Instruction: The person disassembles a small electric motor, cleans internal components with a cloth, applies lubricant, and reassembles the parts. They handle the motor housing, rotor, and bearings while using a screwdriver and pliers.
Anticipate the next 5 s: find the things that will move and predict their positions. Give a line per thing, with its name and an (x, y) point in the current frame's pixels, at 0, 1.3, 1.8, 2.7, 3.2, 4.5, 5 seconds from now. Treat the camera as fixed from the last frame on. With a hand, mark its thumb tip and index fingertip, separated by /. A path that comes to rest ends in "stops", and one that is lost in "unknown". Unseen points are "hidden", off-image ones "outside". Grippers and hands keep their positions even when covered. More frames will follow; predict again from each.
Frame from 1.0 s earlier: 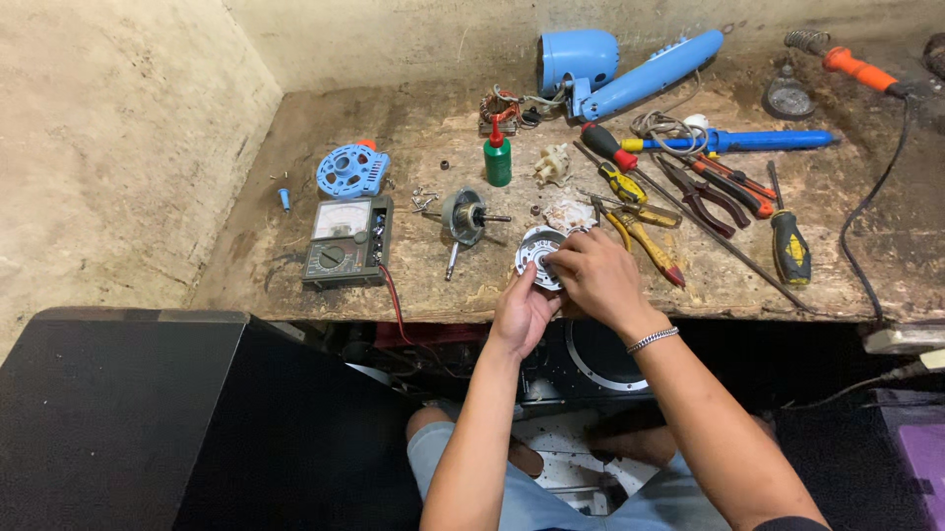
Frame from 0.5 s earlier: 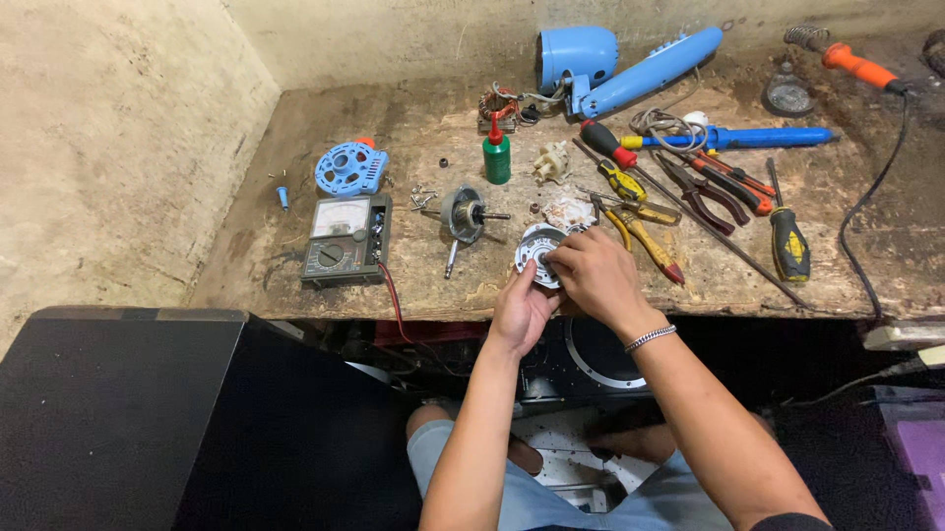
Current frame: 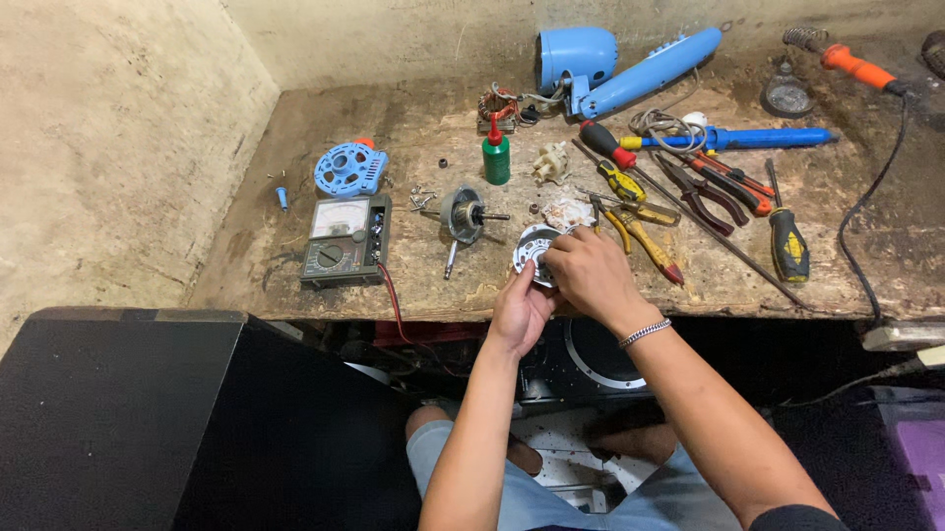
left hand: (533, 262)/(545, 249) (519, 250)/(504, 248) (528, 243)/(507, 231) (594, 256)/(595, 252) (586, 232)/(580, 222) (572, 238)/(570, 228) (575, 236)/(569, 230)
right hand: (553, 262)/(556, 269) (576, 252)/(590, 223) (582, 249)/(600, 205) (651, 220)/(674, 199) (624, 234)/(624, 210) (595, 245)/(593, 240) (591, 250)/(591, 243)

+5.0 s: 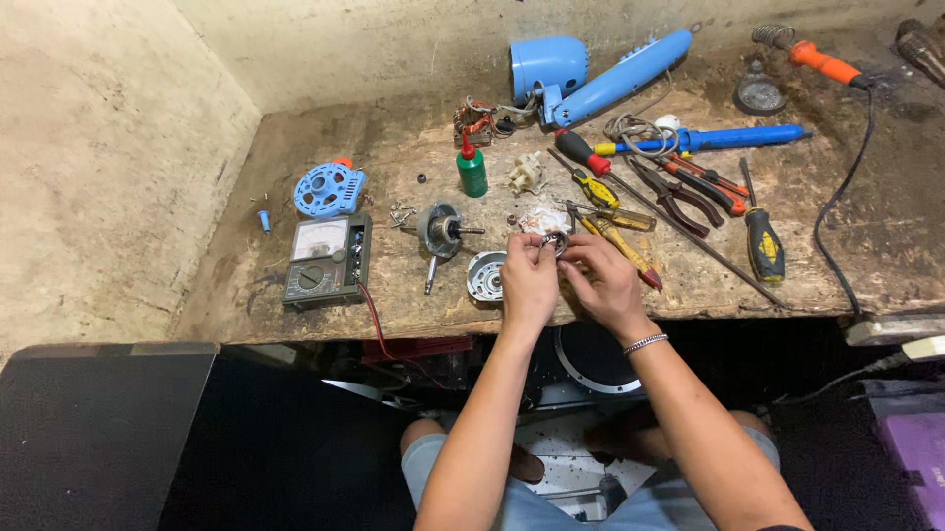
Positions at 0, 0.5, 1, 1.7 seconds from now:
right hand: (562, 263)/(562, 256) (560, 263)/(561, 249) (564, 260)/(569, 246) (569, 251)/(576, 229)

